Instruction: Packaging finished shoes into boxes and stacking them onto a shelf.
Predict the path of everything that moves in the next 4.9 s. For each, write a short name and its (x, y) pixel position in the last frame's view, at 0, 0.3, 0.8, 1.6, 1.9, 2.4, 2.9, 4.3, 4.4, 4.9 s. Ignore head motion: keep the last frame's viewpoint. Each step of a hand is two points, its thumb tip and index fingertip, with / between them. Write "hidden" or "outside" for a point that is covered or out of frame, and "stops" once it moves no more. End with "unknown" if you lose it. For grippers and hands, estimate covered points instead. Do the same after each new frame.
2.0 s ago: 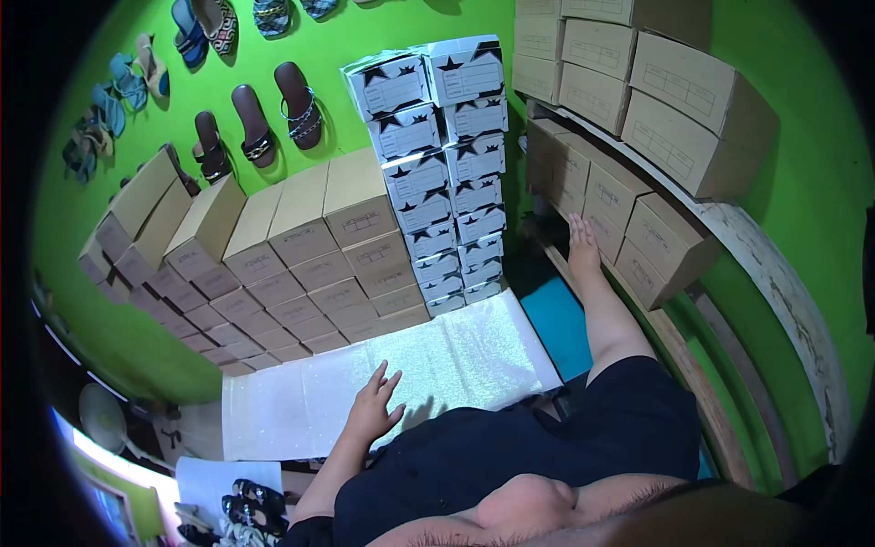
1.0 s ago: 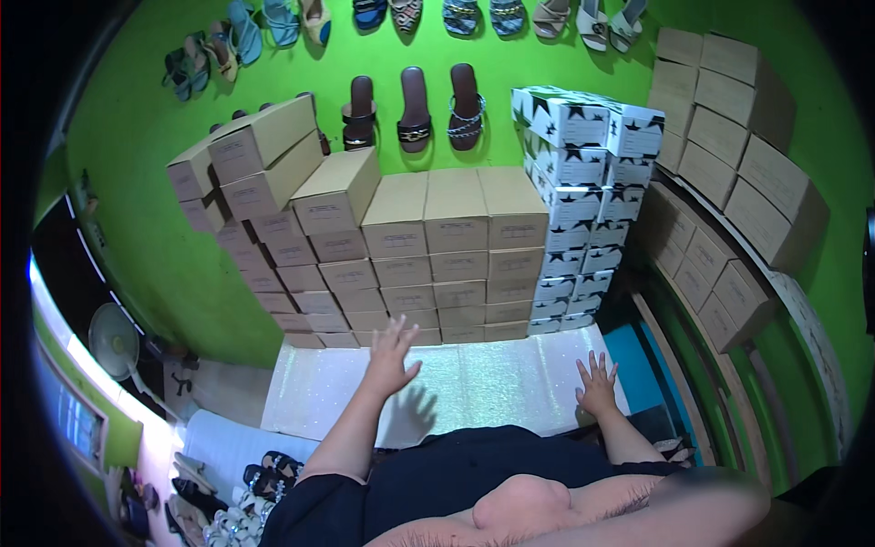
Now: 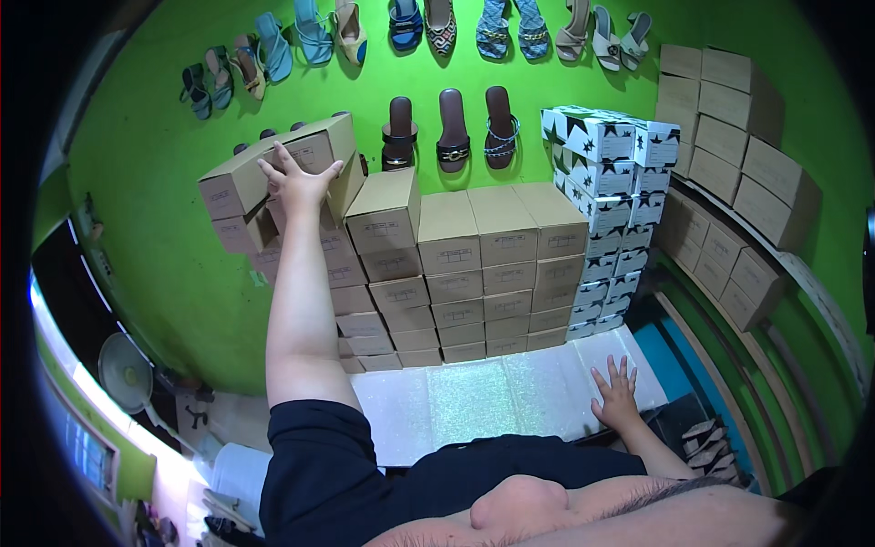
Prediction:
brown cardboard shoe box: (317, 144) (324, 143) (357, 168) (433, 414) (468, 392) (467, 390) (490, 383) (497, 409) stops
left hand: (338, 161)/(273, 139) (349, 162)/(289, 137) (375, 221)/(305, 177) (447, 458)/(402, 443) (446, 454)/(414, 429) (429, 436)/(406, 405) (466, 418)/(474, 393) (478, 432)/(461, 398) (477, 437)/(463, 402) (452, 438)/(453, 418)
right hand: (595, 403)/(591, 372) (597, 407)/(595, 376) (601, 401)/(599, 370) (566, 397)/(550, 372) (538, 409)/(518, 388) (504, 426)/(495, 421) (544, 408)/(534, 401) (546, 423)/(538, 422) (541, 427)/(535, 425) (540, 418)/(540, 411)

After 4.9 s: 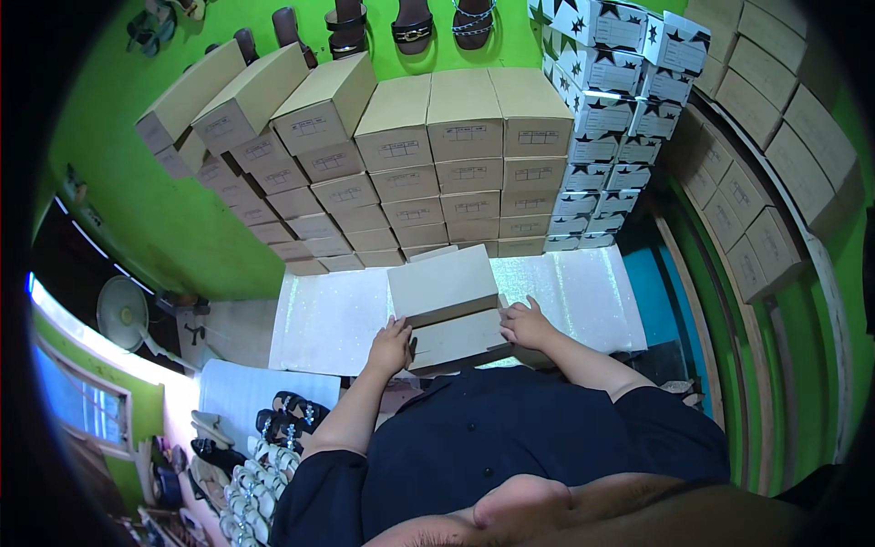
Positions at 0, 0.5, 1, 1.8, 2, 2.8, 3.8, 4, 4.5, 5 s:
brown cardboard shoe box: (453, 325) (453, 326) (465, 320) (468, 313) stops
black jeweled strappy sandals: (280, 427) (280, 427) (280, 427) (280, 427) (280, 427) (280, 427) (294, 427) (290, 425) (303, 398) (428, 355)
left hand: (407, 350)/(410, 327) (430, 371)/(403, 323) (433, 363)/(413, 332) (373, 360)/(352, 326) (380, 353)/(362, 316) (287, 403)/(266, 368) (276, 430)/(263, 406) (269, 423)/(256, 402) (273, 386)/(258, 359) (388, 365)/(359, 318)
right hand: (501, 338)/(503, 328) (506, 348)/(501, 325) (517, 343)/(519, 325) (445, 350)/(448, 328) (449, 367)/(451, 343) (483, 432)/(487, 407) (328, 454)/(307, 414) (326, 450)/(309, 407) (346, 424)/(331, 376) (484, 382)/(473, 326)

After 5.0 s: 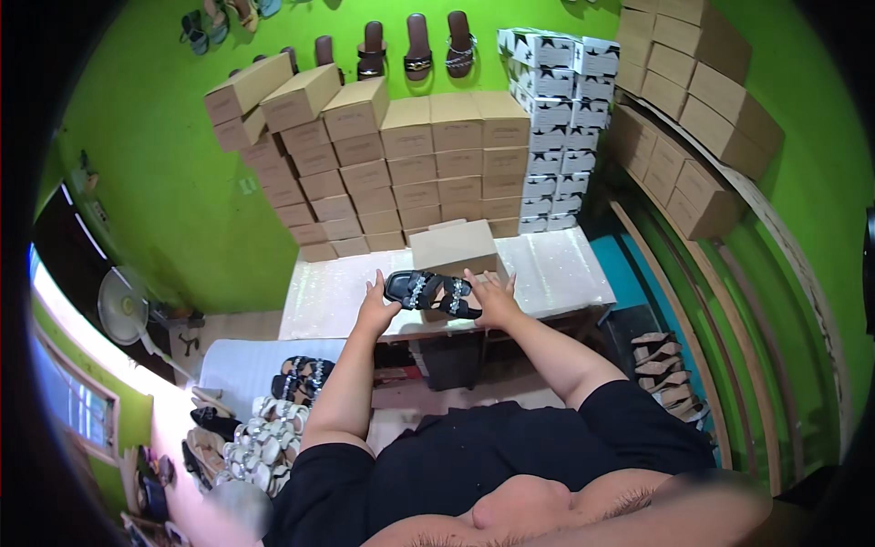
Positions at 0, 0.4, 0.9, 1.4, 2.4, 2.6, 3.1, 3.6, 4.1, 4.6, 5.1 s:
brown cardboard shoe box: (458, 260) (458, 260) (458, 260) (458, 260) (458, 260) (458, 260) (467, 277) (472, 271) (469, 273) (470, 276) (474, 279)
black jeweled strappy sandals: (432, 294) (457, 280) (458, 286) (462, 291) (464, 293) (465, 293) (472, 288) (472, 288) (472, 288) (472, 288) hidden
left hand: (399, 305)/(375, 270) (420, 294)/(398, 268) (428, 312)/(417, 276) (442, 309)/(439, 280) (446, 299)/(447, 297) (443, 297)/(443, 286) (435, 301)/(416, 287) (444, 321)/(429, 286) (438, 313)/(428, 290) (438, 314)/(426, 292) (448, 308)/(423, 273)
right hand: (479, 322)/(467, 269) (501, 296)/(486, 253) (502, 295)/(476, 261) (492, 283)/(472, 263) (483, 297)/(478, 293) (487, 293)/(478, 286) (511, 274)/(504, 263) (511, 295)/(508, 267) (504, 283)/(506, 261) (508, 238)/(493, 248) (511, 250)/(498, 256)

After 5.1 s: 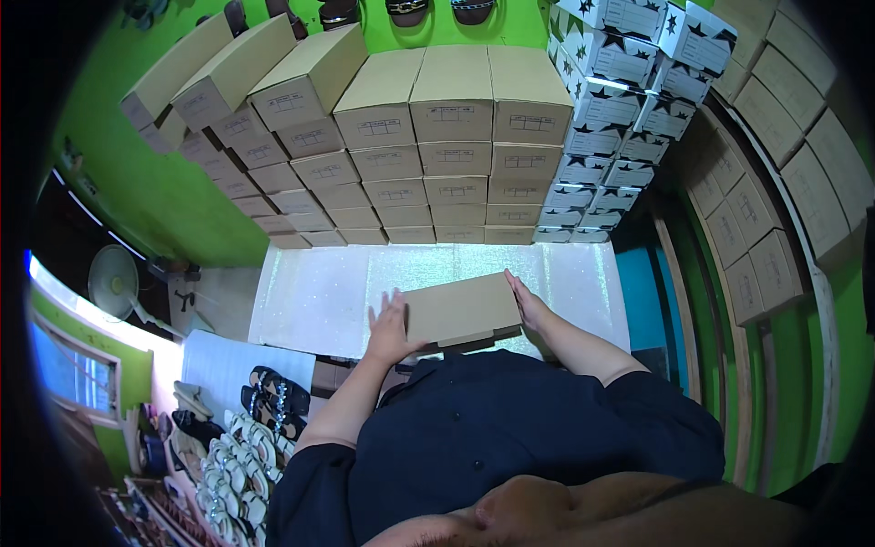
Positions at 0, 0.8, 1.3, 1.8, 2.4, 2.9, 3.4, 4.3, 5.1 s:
brown cardboard shoe box: (459, 313) (462, 311) (453, 306) (423, 297) (388, 294) (401, 307) (573, 324) (776, 362) (769, 343)
left hand: (424, 340)/(398, 293) (453, 344)/(443, 303) (437, 341)/(425, 297) (388, 313)/(383, 288) (372, 323)/(353, 275) (377, 330)/(368, 275) (515, 340)/(540, 275) (673, 372)/(716, 344) (633, 359)/(664, 317)
right hand: (514, 274)/(499, 272) (514, 283)/(504, 276) (513, 320)/(505, 277) (467, 323)/(445, 266) (417, 316)/(405, 257) (431, 331)/(428, 270) (574, 383)/(618, 343) (741, 404)/(777, 391) (732, 372)/(771, 358)

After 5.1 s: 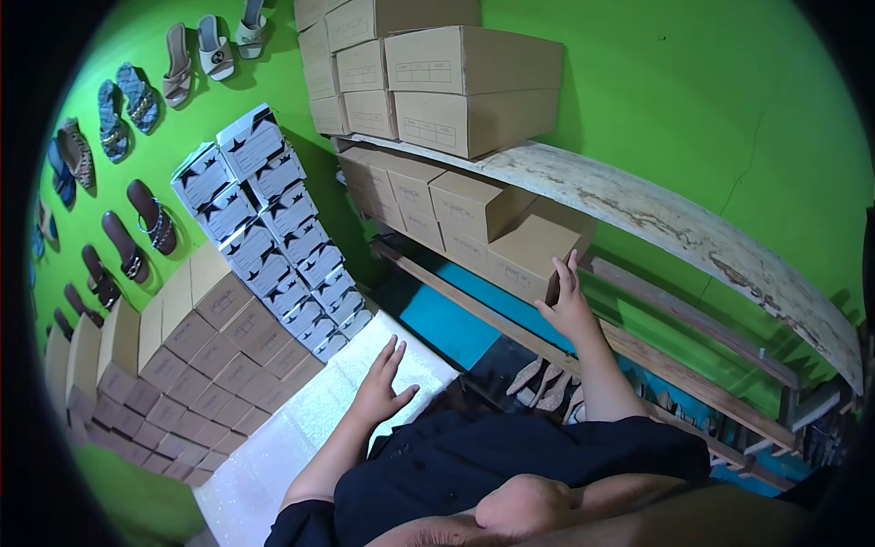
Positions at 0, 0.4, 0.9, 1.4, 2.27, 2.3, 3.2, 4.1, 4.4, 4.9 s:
brown cardboard shoe box: (118, 350) (118, 350) (118, 350) (118, 350) (135, 362) (137, 366) (265, 431) (314, 443) stops
left hand: (417, 390)/(404, 342) (412, 402)/(400, 355) (326, 433)/(300, 392) (226, 479)/(193, 454) (215, 482)/(180, 462) (212, 480)/(175, 462) (257, 466)/(224, 465) (314, 481)/(292, 456) (316, 471)/(304, 450) (321, 460)/(314, 439)
right hand: (537, 305)/(556, 257) (542, 300)/(563, 253) (444, 323)/(451, 293) (200, 405)/(163, 384) (173, 379)/(133, 360) (178, 380)/(137, 363) (318, 409)/(285, 386) (356, 433)/(341, 406) stops

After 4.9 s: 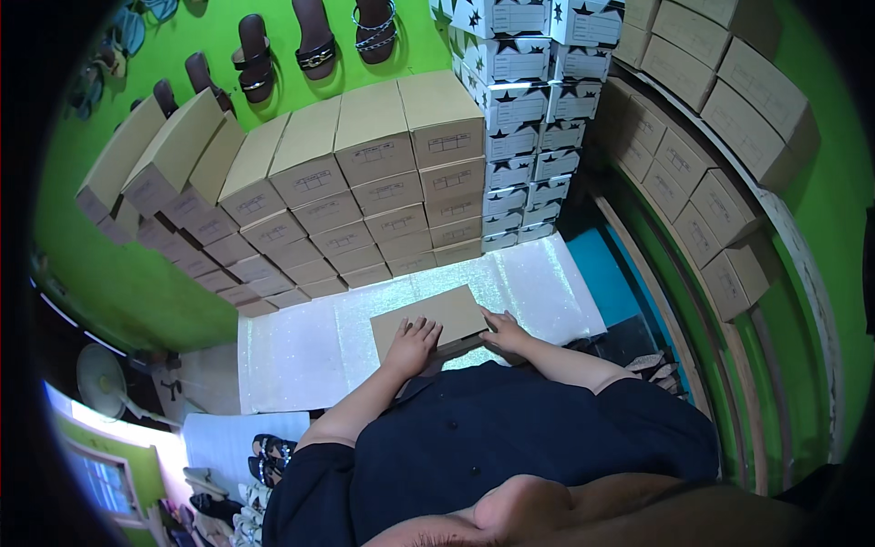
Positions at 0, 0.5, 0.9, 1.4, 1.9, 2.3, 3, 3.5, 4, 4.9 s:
left hand: (432, 348)/(439, 324) (382, 295)/(392, 266) (401, 342)/(393, 307) (405, 353)/(401, 342) (404, 370)/(401, 364) (406, 369)/(405, 363) (403, 366)/(400, 365) (385, 377)/(371, 352) (265, 416)/(240, 396) (269, 444)/(264, 437)
right hand: (481, 337)/(480, 305) (481, 338)/(480, 306) (481, 337)/(480, 305) (475, 330)/(474, 311) (479, 335)/(473, 325) (480, 338)/(479, 336) (482, 339)/(486, 336) (477, 342)/(469, 324) (369, 399)/(358, 381) (335, 467)/(305, 436)

